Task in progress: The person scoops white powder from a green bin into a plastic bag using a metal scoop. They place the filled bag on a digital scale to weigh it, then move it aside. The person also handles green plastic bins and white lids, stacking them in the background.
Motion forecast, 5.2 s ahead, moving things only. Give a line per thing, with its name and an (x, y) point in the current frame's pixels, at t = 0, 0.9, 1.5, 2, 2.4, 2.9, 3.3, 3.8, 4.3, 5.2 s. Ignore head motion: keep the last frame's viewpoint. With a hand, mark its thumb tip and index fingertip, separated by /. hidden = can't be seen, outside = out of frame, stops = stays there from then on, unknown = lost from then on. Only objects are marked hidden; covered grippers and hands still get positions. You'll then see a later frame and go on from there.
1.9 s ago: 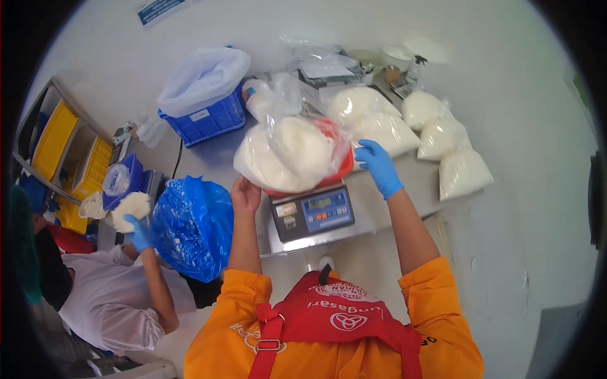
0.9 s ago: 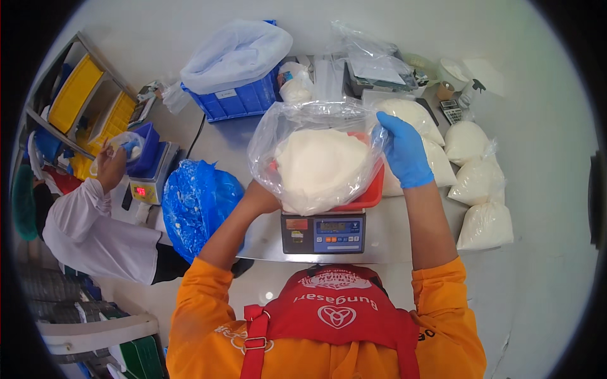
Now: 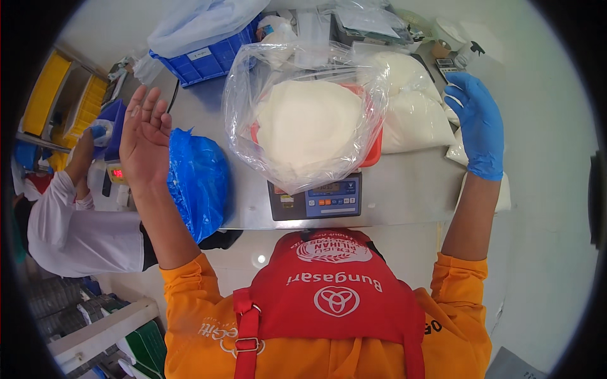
clear plastic bag of white powder: (308, 128) (558, 288) (491, 221) (515, 227) (456, 184) (453, 177) (426, 168) (420, 169) (429, 171) (432, 180)

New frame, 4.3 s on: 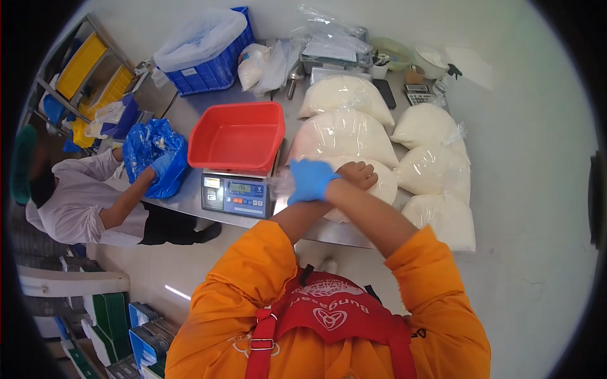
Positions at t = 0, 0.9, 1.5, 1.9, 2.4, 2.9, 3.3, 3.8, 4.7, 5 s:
clear plastic bag of white powder: (351, 189) (349, 197) (350, 201) (348, 209) (337, 198) (337, 200) (343, 202) (335, 201) (343, 201) (343, 201)
left hand: (369, 188)/(372, 178) (347, 188)/(351, 183) (343, 191)/(349, 185) (345, 213)/(349, 220) (324, 147)/(322, 150) (307, 195)/(294, 173) (317, 193)/(304, 173) (289, 220)/(284, 205) (302, 174)/(303, 172) (301, 180)/(299, 175)
right hand: (294, 183)/(302, 173) (356, 196)/(364, 186) (351, 192)/(356, 192) (366, 183)/(360, 184) (382, 184)/(380, 182) (386, 217)/(392, 218) (347, 196)/(360, 172) (362, 167)/(374, 153) (410, 77)/(415, 71) (412, 68)/(415, 69)

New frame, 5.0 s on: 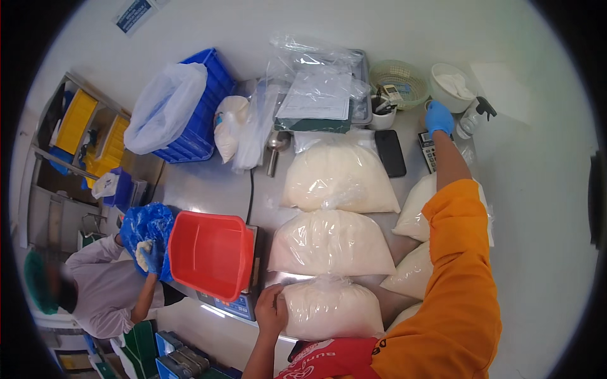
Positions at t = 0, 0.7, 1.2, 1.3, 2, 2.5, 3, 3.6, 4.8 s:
white marker pen: hidden (359, 355) (302, 354) (298, 354) (321, 369) (389, 345) (384, 330) (354, 333) (366, 332)
black marker cap: hidden (331, 331) (296, 327) (288, 321) (241, 282) (216, 258) (199, 239) stops
left hand: (281, 295)/(280, 288) (310, 337)/(342, 294) (274, 353)/(293, 364) (269, 360)/(288, 362) (304, 378)/(298, 372) (211, 295)/(200, 285) (342, 308)/(325, 285) (337, 287)/(323, 274) (336, 284)/(320, 275)
right hand: (428, 105)/(431, 105) (408, 341)/(413, 340) (309, 353)/(303, 339) (305, 356)/(298, 343) (308, 367)/(309, 367) (387, 338)/(382, 329) (364, 325)/(369, 318) (338, 332)/(339, 331) (347, 329)/(350, 329)

